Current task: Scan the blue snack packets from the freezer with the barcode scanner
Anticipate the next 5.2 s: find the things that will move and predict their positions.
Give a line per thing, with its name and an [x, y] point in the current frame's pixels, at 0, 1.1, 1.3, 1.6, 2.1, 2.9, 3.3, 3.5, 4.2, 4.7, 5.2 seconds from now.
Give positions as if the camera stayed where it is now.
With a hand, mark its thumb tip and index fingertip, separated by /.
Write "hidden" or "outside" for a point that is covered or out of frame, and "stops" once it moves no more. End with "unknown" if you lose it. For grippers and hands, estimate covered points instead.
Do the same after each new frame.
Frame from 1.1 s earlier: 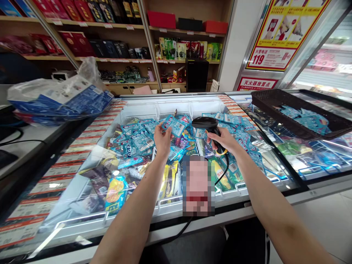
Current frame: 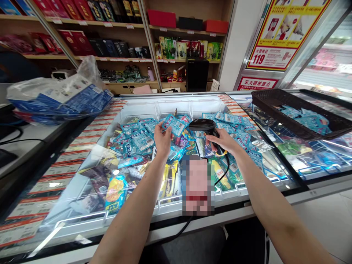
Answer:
black barcode scanner: [208, 131] [209, 129] [209, 129] [210, 128] [215, 125] [227, 118] [231, 116] [230, 116] [226, 119] [220, 121] [209, 130]
blue snack packet: [175, 125] [174, 125] [157, 126] [151, 132] hidden hidden hidden hidden hidden hidden hidden
blue snack packet: hidden hidden hidden hidden hidden hidden [207, 118] [204, 120] [184, 122] [171, 127] [169, 127]
left hand: [171, 127]/[166, 125] [169, 124]/[164, 122] [153, 121]/[149, 121] [145, 123]/[138, 122] [174, 135]/[172, 128] [195, 122]/[191, 117] [213, 116]/[203, 111] [210, 122]/[201, 116] [190, 134]/[186, 120] [168, 125]/[163, 127] [165, 126]/[160, 127]
right hand: [207, 137]/[207, 138] [207, 136]/[206, 136] [207, 136]/[206, 136] [208, 134]/[209, 135] [212, 129]/[211, 131] [223, 119]/[221, 122] [228, 117]/[225, 120] [226, 117]/[224, 121] [222, 120]/[220, 124] [217, 124]/[215, 126] [208, 136]/[207, 137]

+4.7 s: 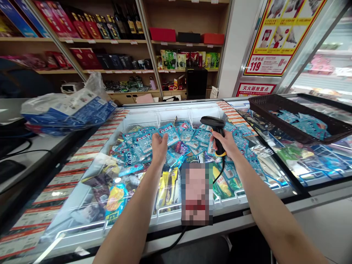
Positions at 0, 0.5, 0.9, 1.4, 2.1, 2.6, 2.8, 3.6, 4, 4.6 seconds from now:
black barcode scanner: [216, 129] [206, 138] [204, 140] [207, 136] [209, 134] [210, 134] [211, 133] [209, 135] [207, 137] [204, 139]
blue snack packet: [170, 136] [168, 136] [168, 135] [163, 130] [150, 134] hidden hidden hidden hidden hidden
blue snack packet: hidden hidden hidden hidden hidden hidden [184, 132] [173, 132] [168, 131] [167, 130]
left hand: [167, 134]/[163, 135] [164, 135]/[160, 136] [164, 135]/[160, 136] [160, 131]/[156, 130] [161, 140]/[159, 137] [182, 137]/[181, 133] [189, 134]/[183, 133] unknown
right hand: [213, 132]/[212, 134] [205, 144]/[204, 145] [204, 146]/[204, 147] [205, 142]/[206, 143] [207, 140]/[208, 142] [208, 138]/[209, 141] [208, 138]/[208, 141] [206, 139]/[207, 142] [205, 142]/[206, 143] [203, 145]/[203, 144]

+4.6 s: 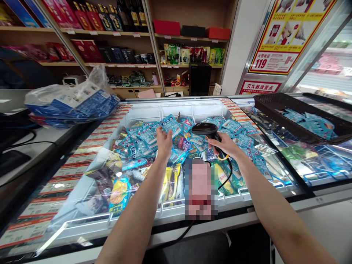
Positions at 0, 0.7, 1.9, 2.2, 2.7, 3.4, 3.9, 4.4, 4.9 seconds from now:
black barcode scanner: [210, 135] [209, 135] [206, 132] [206, 132] [205, 133] [217, 128] [217, 127] [216, 128] [213, 129]
blue snack packet: [172, 125] [173, 126] [171, 126] [171, 126] [171, 125] [133, 137] [113, 146] stops
blue snack packet: hidden hidden hidden hidden hidden hidden [189, 128] [186, 129] [173, 124]
left hand: [171, 129]/[164, 126] [174, 129]/[167, 127] [173, 129]/[166, 127] [173, 129]/[166, 127] [173, 129]/[166, 127] [167, 134]/[166, 124] [195, 131]/[191, 132] [186, 131]/[180, 131] [174, 129]/[168, 128]
right hand: [209, 141]/[208, 140] [208, 141]/[207, 142] [205, 136]/[204, 138] [204, 137]/[203, 138] [204, 138]/[203, 139] [215, 129]/[213, 131] [215, 129]/[214, 131] [213, 130]/[213, 132] [212, 132]/[213, 138]

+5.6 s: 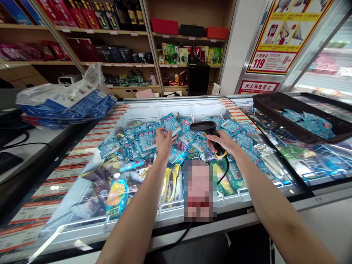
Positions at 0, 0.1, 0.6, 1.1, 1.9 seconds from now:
blue snack packet: [171, 124] [171, 124] [171, 124] [161, 128] hidden
left hand: [173, 130]/[167, 129] [173, 130]/[167, 129] [173, 129]/[167, 129] [159, 129]/[155, 122] [188, 140]/[182, 130]

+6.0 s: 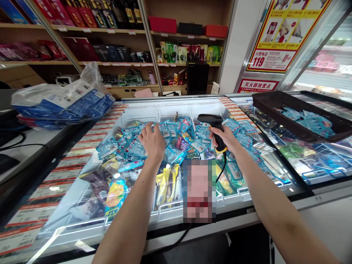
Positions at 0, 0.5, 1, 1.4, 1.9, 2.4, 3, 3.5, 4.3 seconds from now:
black barcode scanner: [215, 126] [217, 125] [216, 125] [215, 125] [215, 126] [210, 129] [207, 131] [206, 133] [215, 126]
blue snack packet: hidden hidden [190, 134] [189, 133] [167, 123] [167, 129] [169, 127] [169, 127] [151, 129]
left hand: [162, 133]/[161, 125] [194, 134]/[192, 134] [194, 133]/[193, 134] [192, 132]/[191, 134] [154, 125]/[153, 125] [158, 129]/[160, 124] [163, 128]/[162, 124] [165, 128]/[163, 123] [159, 132]/[156, 124]
right hand: [212, 129]/[211, 131] [215, 126]/[213, 129] [214, 127]/[213, 130] [213, 128]/[211, 130] [213, 129]/[211, 131] [208, 134]/[209, 136] [206, 137]/[206, 138] [206, 138]/[206, 139] [212, 129]/[210, 130]

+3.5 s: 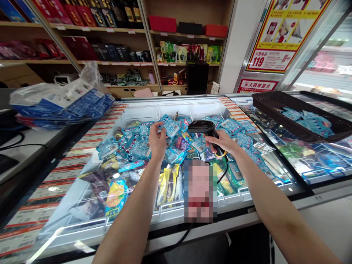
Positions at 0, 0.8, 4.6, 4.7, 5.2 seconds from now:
black barcode scanner: [207, 133] [216, 126] [221, 122] stops
blue snack packet: [170, 127] [151, 129] hidden hidden hidden
left hand: [166, 128]/[163, 123] [160, 132]/[156, 124] unknown
right hand: [207, 138]/[207, 139] [213, 129]/[211, 130] [219, 124]/[215, 125] stops

